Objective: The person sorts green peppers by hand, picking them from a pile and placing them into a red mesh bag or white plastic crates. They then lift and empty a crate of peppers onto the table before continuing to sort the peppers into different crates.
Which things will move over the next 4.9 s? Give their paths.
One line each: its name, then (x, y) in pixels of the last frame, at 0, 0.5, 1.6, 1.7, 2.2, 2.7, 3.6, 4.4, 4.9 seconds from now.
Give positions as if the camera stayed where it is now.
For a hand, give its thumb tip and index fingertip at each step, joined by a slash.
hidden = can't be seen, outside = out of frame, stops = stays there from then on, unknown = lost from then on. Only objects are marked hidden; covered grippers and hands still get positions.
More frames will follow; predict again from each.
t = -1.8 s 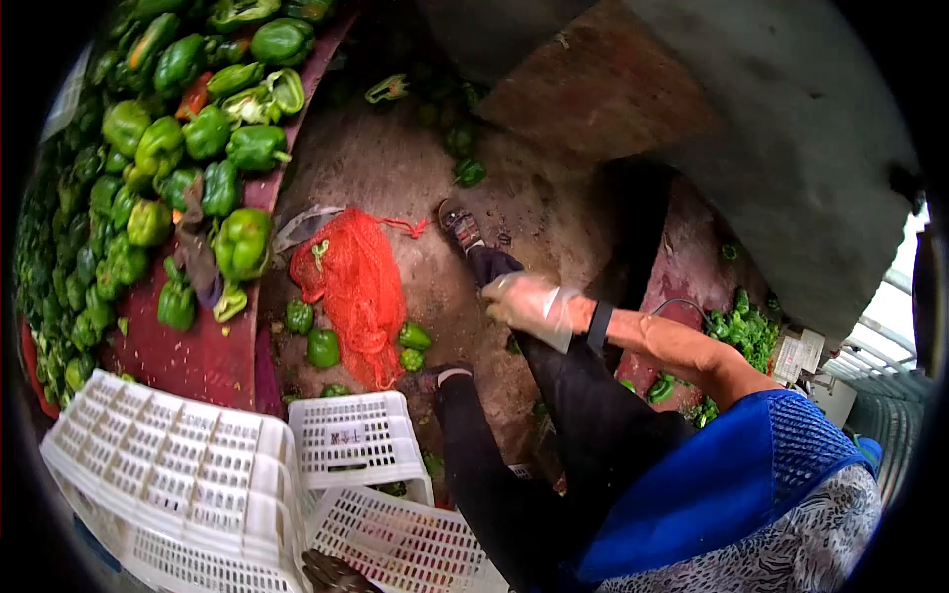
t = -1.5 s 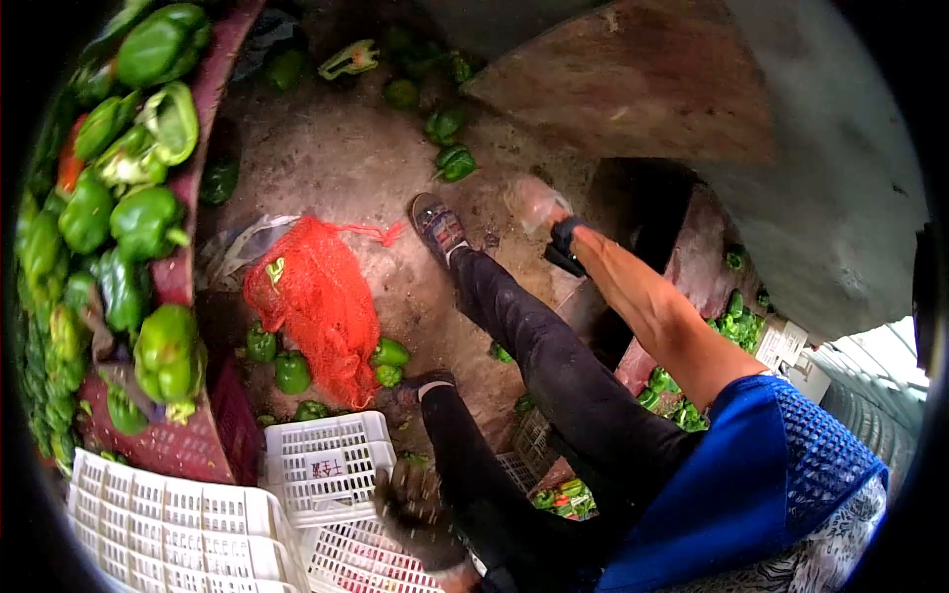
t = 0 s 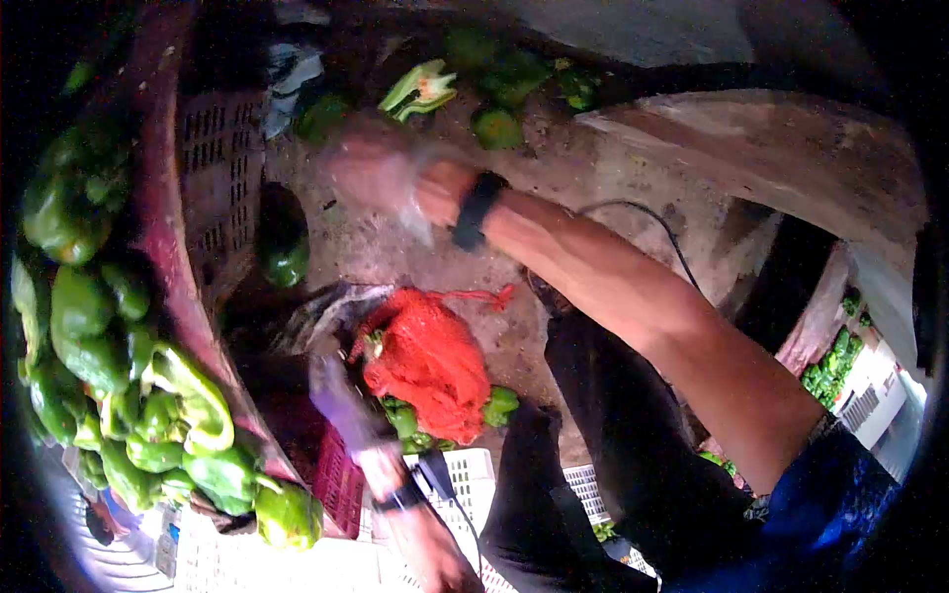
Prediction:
red mesh bag: (427, 363) (427, 363) (427, 363) (427, 363) (427, 363) (438, 361) (429, 472) (384, 492) (338, 445)
dark green pepper: (282, 242) (280, 250) (404, 273) (468, 340) hidden hidden hidden hidden hidden
green pepper: (319, 116) hidden (558, 330) (548, 342) hidden hidden hidden hidden hidden
round green pepper: (403, 421) (403, 421) (403, 421) (403, 421) (403, 421) (403, 421) (457, 523) hidden hidden
light green pepper: (501, 403) (501, 403) (501, 403) (501, 403) (501, 403) (501, 403) (501, 403) (501, 403) (491, 361)
left hand: (333, 350)/(330, 328) (280, 255)/(277, 244) (409, 292)/(382, 278) (461, 363)/(440, 343) outside/(285, 591) (396, 440)/(401, 432) (429, 539)/(439, 516) (428, 493)/(434, 477) (508, 365)/(493, 373)
right hand: (352, 187)/(348, 143) (339, 186)/(333, 149) (511, 325)/(503, 276) (504, 348)/(488, 293) (455, 391)/(451, 366) (416, 322)/(418, 316) (582, 454)/(589, 420) (543, 517)/(527, 492) (547, 430)/(539, 410)

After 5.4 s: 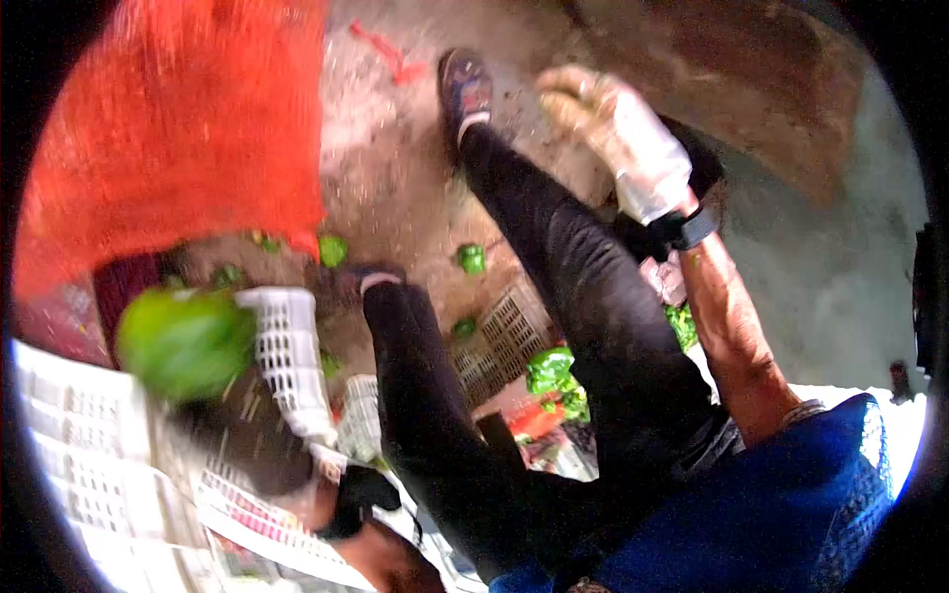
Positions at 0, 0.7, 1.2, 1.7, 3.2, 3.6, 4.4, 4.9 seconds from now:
left hand: (219, 289)/(238, 265) outside outside outside outside unknown
right hand: (544, 106)/(540, 103) outside outside outside outside unknown

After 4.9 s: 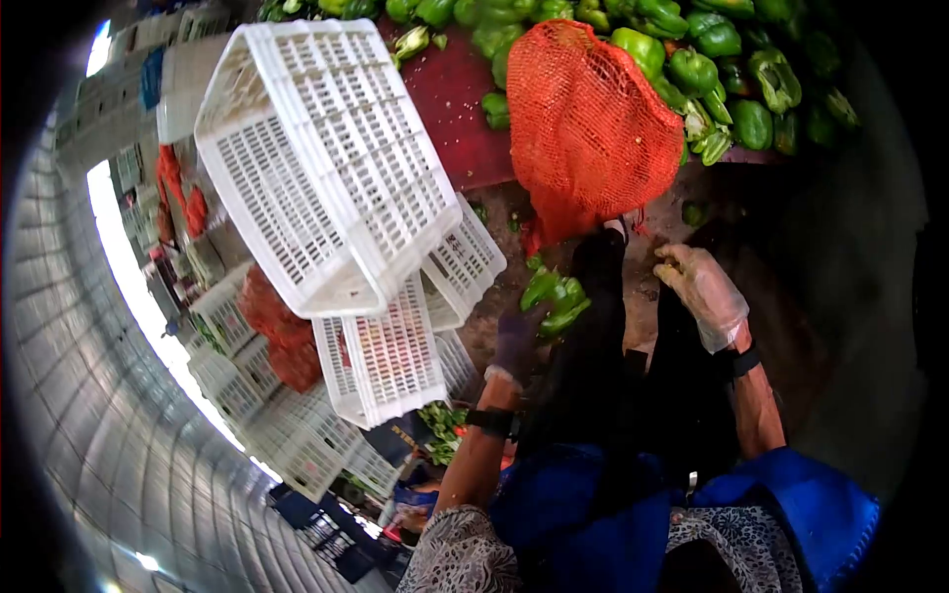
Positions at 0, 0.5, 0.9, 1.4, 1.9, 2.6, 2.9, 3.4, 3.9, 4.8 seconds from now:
split green pepper: (555, 299) (390, 336) (53, 282) hidden hidden hidden hidden hidden hidden hidden
left hand: (552, 311)/(541, 288) (393, 342)/(401, 306) (83, 242)/(84, 249) (429, 102)/(443, 99) (639, 201)/(650, 217) (722, 217)/(719, 223) (729, 214)/(721, 223) (671, 238)/(673, 241) (666, 139)/(684, 169) unknown
right hand: (663, 273)/(663, 256) (707, 298)/(710, 277) (740, 318)/(740, 310) (720, 295)/(719, 293) (687, 199)/(689, 200) (722, 163)/(723, 166) (711, 155)/(712, 159) (711, 201)/(711, 205) (739, 150)/(732, 145) unknown

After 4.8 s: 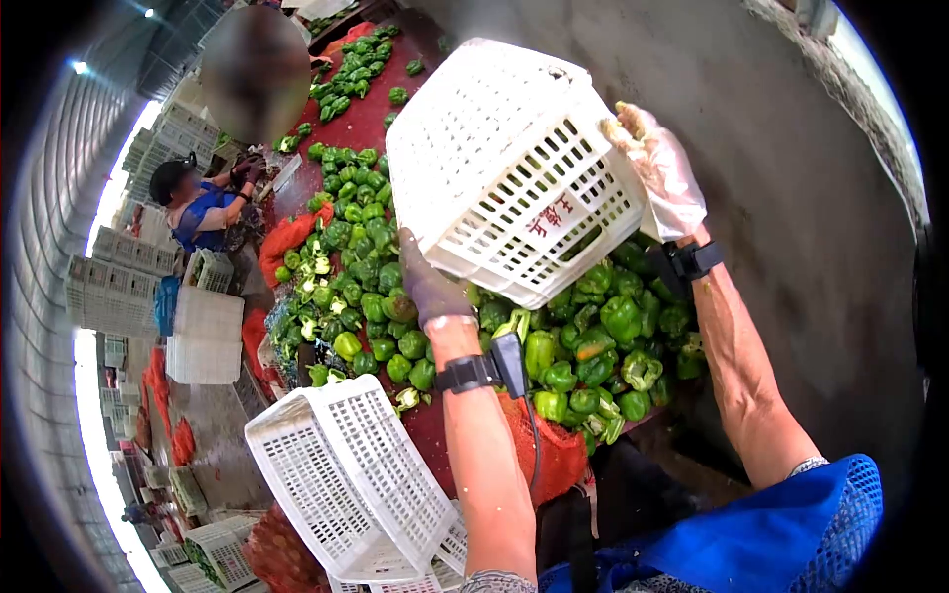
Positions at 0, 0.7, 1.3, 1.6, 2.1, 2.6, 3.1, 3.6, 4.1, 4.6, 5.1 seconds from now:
white plastic crate with red lettering: (512, 170) (457, 185) (497, 216) (535, 202) (462, 147) (429, 146) (440, 129) (439, 116) stops
left hand: (406, 234)/(419, 235) (411, 361)/(424, 333) (437, 399)/(447, 370) (451, 390)/(430, 364) (388, 175)/(388, 185) (436, 295)/(413, 286) (460, 282)/(434, 291) (460, 281)/(435, 290) (457, 279)/(431, 290) (503, 386)/(489, 390) (517, 342)/(504, 359)
right hand: (623, 139)/(623, 109) (449, 274)/(460, 217) (514, 310)/(552, 249) (723, 216)/(718, 203) (522, 114)/(546, 75) (446, 165)/(457, 122) (458, 143)/(457, 112) (469, 149)/(468, 139) (541, 196)/(552, 173) (636, 263)/(657, 234) (546, 257)/(567, 233)

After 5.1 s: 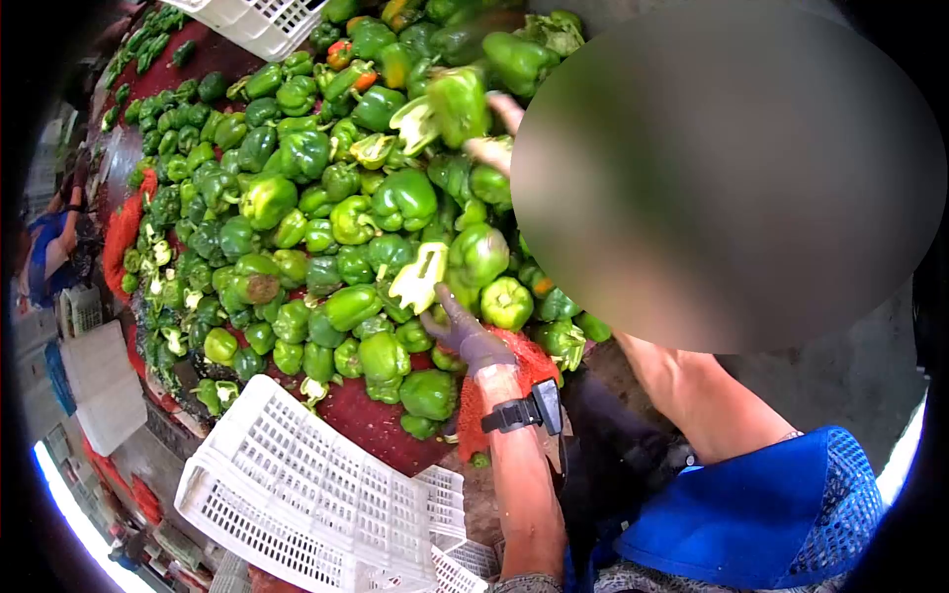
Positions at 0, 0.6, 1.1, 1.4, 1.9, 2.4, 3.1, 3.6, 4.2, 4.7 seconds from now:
red mesh bag: (507, 382) (507, 382) (507, 382) (453, 384) (477, 439) (465, 374) (451, 380) stops
handful of green peppers: hidden hidden hidden hidden hidden (548, 244) (569, 233) (494, 217) (234, 263) hidden
left hand: (439, 290)/(421, 310) (362, 335)/(344, 335) (551, 319)/(534, 307) (475, 375)/(461, 367) (427, 426)/(418, 421) (492, 368)/(496, 359) (501, 264)/(532, 256) (442, 281)/(477, 253) (223, 303)/(238, 280) (286, 400)/(295, 374)
right hand: (474, 153)/(499, 110) (548, 203)/(555, 160) (513, 134)/(515, 129) (533, 95)/(550, 118) unknown

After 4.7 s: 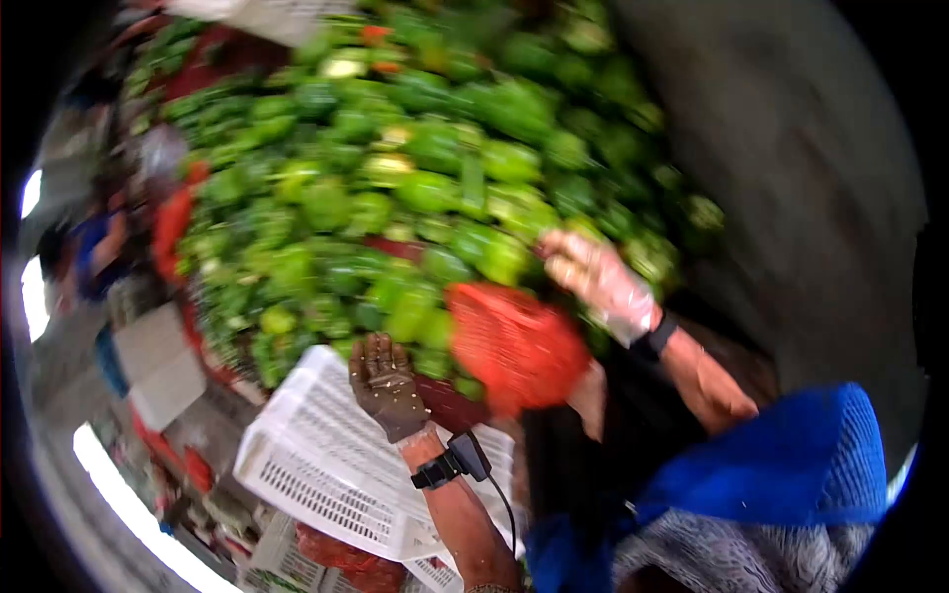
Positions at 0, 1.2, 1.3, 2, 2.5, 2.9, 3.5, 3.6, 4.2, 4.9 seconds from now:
red mesh bag: (515, 348) (515, 348) (515, 348) (520, 368) (490, 400) (485, 410) stops
small orange pepper: (540, 271) (540, 271) (540, 271) (540, 271) (540, 271) (540, 271) (537, 289) (549, 354) (523, 546) hidden
green and orange pepper: (567, 233) (567, 233) (567, 233) (567, 233) (567, 233) (554, 271) (577, 278) (576, 314) (486, 571) hidden
left hand: (349, 364)/(359, 340) (500, 323)/(514, 305) (484, 328)/(496, 310) (476, 338)/(467, 333) (476, 393)/(442, 391) (536, 318)/(515, 301) (557, 280)/(535, 278) (534, 354)/(535, 333) (516, 558)/(506, 538) (495, 520)/(494, 504)
right hand: (553, 270)/(546, 242) (558, 262)/(566, 224) (507, 257)/(499, 212) (596, 305)/(599, 276) (601, 262)/(602, 228) (564, 276)/(548, 257) (583, 243)/(573, 245) (577, 268)/(563, 282) (506, 559)/(490, 534) (523, 461)/(519, 447)

